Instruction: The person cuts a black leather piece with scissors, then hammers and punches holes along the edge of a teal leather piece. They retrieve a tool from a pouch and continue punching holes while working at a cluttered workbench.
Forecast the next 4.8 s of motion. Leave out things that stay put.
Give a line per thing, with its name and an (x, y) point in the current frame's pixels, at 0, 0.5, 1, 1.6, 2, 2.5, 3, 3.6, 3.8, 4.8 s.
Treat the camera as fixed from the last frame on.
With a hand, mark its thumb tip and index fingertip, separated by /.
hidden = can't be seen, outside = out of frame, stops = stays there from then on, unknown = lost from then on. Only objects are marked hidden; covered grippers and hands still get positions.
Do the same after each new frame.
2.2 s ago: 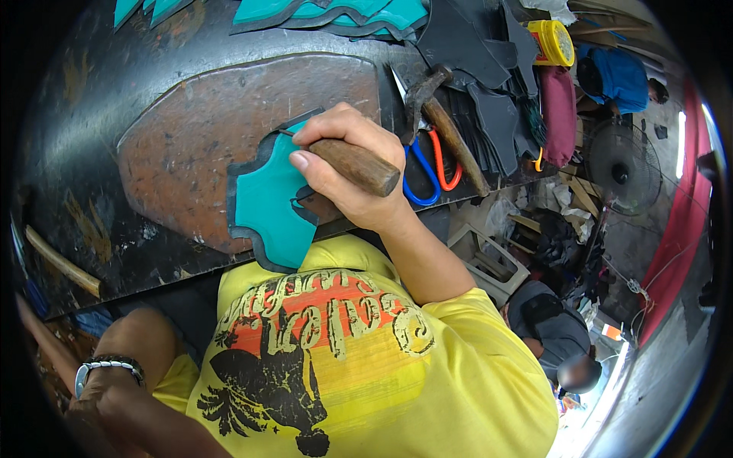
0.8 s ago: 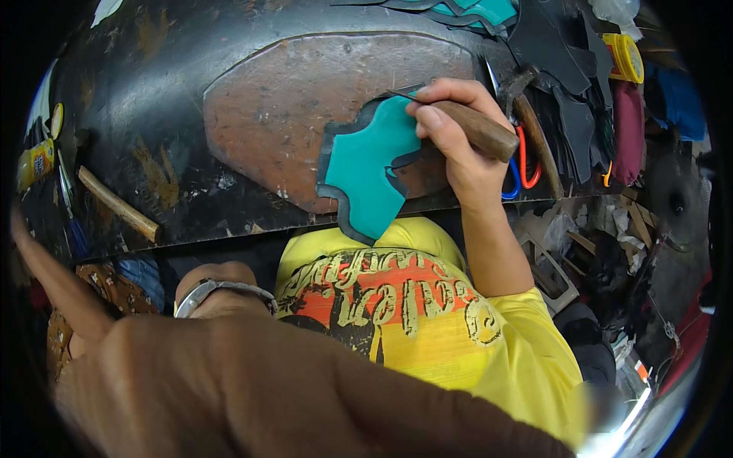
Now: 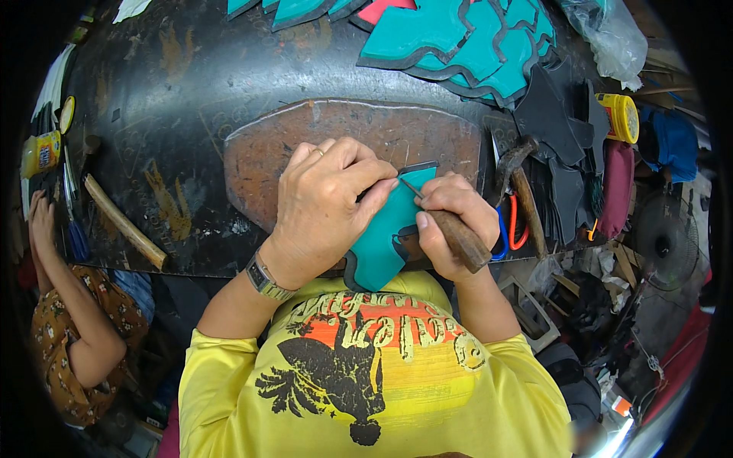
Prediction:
teal leather piece with black edging: (384, 227) (385, 223) (386, 220) (385, 221) (384, 223) (383, 223) (383, 223) (385, 227) (385, 221) (367, 222)
awl with wooden handle: (451, 230) (456, 233) (458, 223) (456, 222) (439, 230) (456, 224) (455, 222) (466, 243) (481, 219) (441, 216)
left hand: (384, 184)/(385, 176) (383, 189)/(389, 179) (382, 197)/(388, 180) (384, 191)/(387, 178) (379, 188)/(381, 173) (380, 193)/(386, 179) (382, 192)/(383, 180) (379, 192)/(383, 182) (378, 189)/(382, 180) (347, 190)/(351, 183)
right hand: (418, 216)/(427, 201) (421, 212)/(432, 199) (421, 207)/(433, 194) (419, 206)/(430, 192) (408, 206)/(418, 195) (420, 207)/(431, 196) (417, 206)/(428, 195) (425, 220)/(441, 204) (446, 197)/(461, 182) (432, 209)/(428, 189)

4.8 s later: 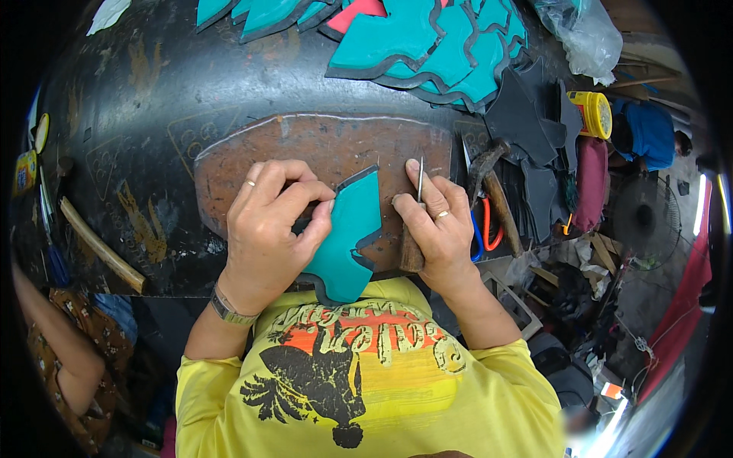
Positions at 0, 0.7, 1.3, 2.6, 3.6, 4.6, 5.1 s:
teal leather piece with black edging: (341, 235) (340, 234) (342, 235) (343, 237) (354, 241) stops
awl with wooden handle: (415, 223) (443, 217) (491, 190) (446, 228) (458, 230) (434, 249) (408, 254)
left hand: (320, 204)/(324, 197) (316, 202)/(321, 196) (321, 199)/(323, 190) (325, 196)/(327, 182) (354, 192)/(359, 176) (351, 208)/(352, 192) (353, 208)/(353, 195)
right hand: (405, 217)/(401, 197) (412, 199)/(416, 183) (492, 184)/(484, 166) (421, 207)/(424, 195) (420, 226)/(430, 196) (396, 229)/(405, 221) (380, 231)/(385, 225)

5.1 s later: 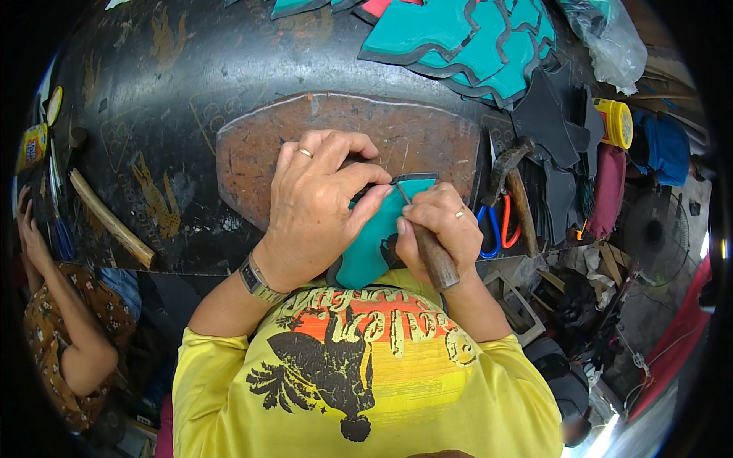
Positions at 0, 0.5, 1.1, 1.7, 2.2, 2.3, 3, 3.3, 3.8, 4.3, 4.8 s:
awl with wooden handle: (429, 244) (459, 236) (448, 235) (440, 238) (446, 235) (446, 236) (435, 237) (430, 235) (436, 234) (445, 229) (442, 229)
left hand: (377, 193)/(378, 180) (379, 198)/(377, 188) (380, 196)/(378, 185) (378, 198)/(377, 187) (378, 198)/(379, 188) (378, 197)/(380, 187) (361, 213)/(361, 189) (357, 196)/(356, 188) (355, 219)/(352, 178) (351, 211)/(348, 185) (346, 231)/(339, 192)
right hand: (402, 218)/(409, 213) (419, 218)/(432, 207) (411, 215)/(423, 205) (409, 219)/(415, 209) (411, 219)/(421, 207) (410, 218)/(420, 207) (404, 212)/(411, 205) (403, 211)/(410, 205) (406, 212)/(415, 204) (413, 208)/(419, 200) (407, 208)/(417, 201)

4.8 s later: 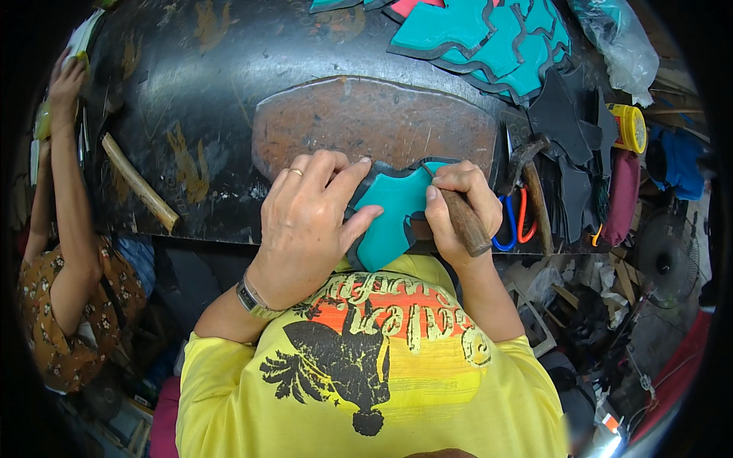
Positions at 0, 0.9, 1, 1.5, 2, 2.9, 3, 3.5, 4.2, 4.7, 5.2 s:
awl with wooden handle: (459, 213) (450, 217) (449, 216) (462, 218) (469, 217) (469, 216) (467, 216) (449, 226) (450, 226) (463, 223) (458, 218)
left hand: (368, 208)/(364, 168) (392, 185)/(397, 151) (390, 186)/(398, 159) (395, 190)/(408, 166) (397, 190)/(411, 167) (395, 191)/(404, 172) (393, 193)/(402, 174) (389, 193)/(397, 173) (386, 192)/(395, 174) (378, 196)/(395, 183) (380, 199)/(389, 186)

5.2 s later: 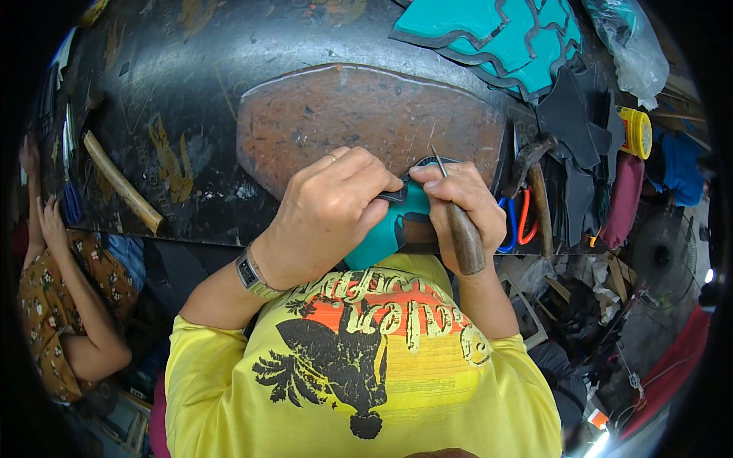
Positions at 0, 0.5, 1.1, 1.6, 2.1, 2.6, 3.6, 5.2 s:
awl with wooden handle: (460, 222) (471, 227) (451, 233) (462, 232) (466, 224) (445, 227) (454, 221) (402, 253)
left hand: (378, 199)/(388, 186) (377, 198)/(391, 184) (380, 201)/(390, 187) (378, 205)/(387, 188) (377, 200)/(381, 187) (379, 203)/(384, 191) (379, 200)/(382, 188) (355, 183)/(365, 134)
right hand: (424, 191)/(428, 184) (429, 204)/(440, 189) (417, 204)/(427, 197) (422, 206)/(431, 199) (426, 196)/(435, 184) (415, 195)/(416, 188) (420, 196)/(421, 186) (392, 250)/(389, 230)

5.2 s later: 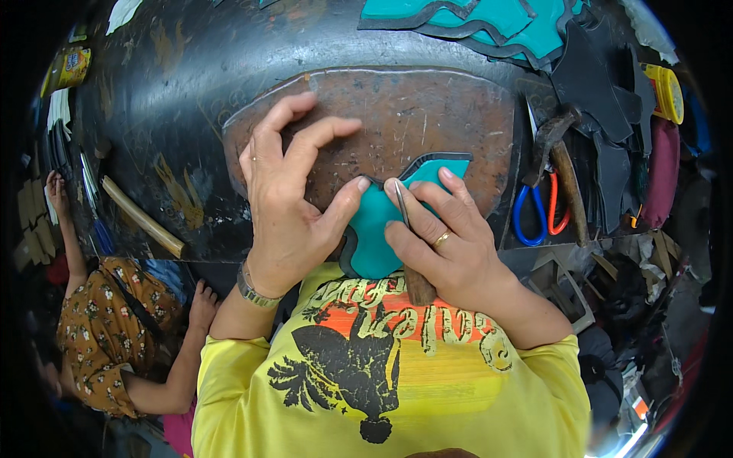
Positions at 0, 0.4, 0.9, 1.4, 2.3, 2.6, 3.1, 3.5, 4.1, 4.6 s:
teal leather piece with black edging: (387, 214) (381, 210) (377, 208) stops
awl with wooden handle: (413, 252) (401, 253) (406, 249) (435, 252) (406, 249) (394, 252) (395, 253) (395, 252) (401, 251) (390, 247)
left hand: (354, 185)/(351, 133) (350, 176)/(345, 110) (348, 176)/(346, 111) (350, 173)/(351, 115) (350, 174)/(351, 116) (347, 179)/(342, 146) (342, 174)/(336, 165) (342, 173)/(338, 167) (350, 166)/(338, 161) (353, 151)/(343, 142)
right hand: (404, 249)/(397, 229) (396, 247)/(385, 231) (399, 246)/(390, 228) (407, 246)/(397, 222) (394, 245)/(383, 227) (388, 249)/(383, 231) (387, 249)/(384, 234) (387, 250)/(384, 233) (390, 245)/(389, 228) (384, 236)/(382, 216)

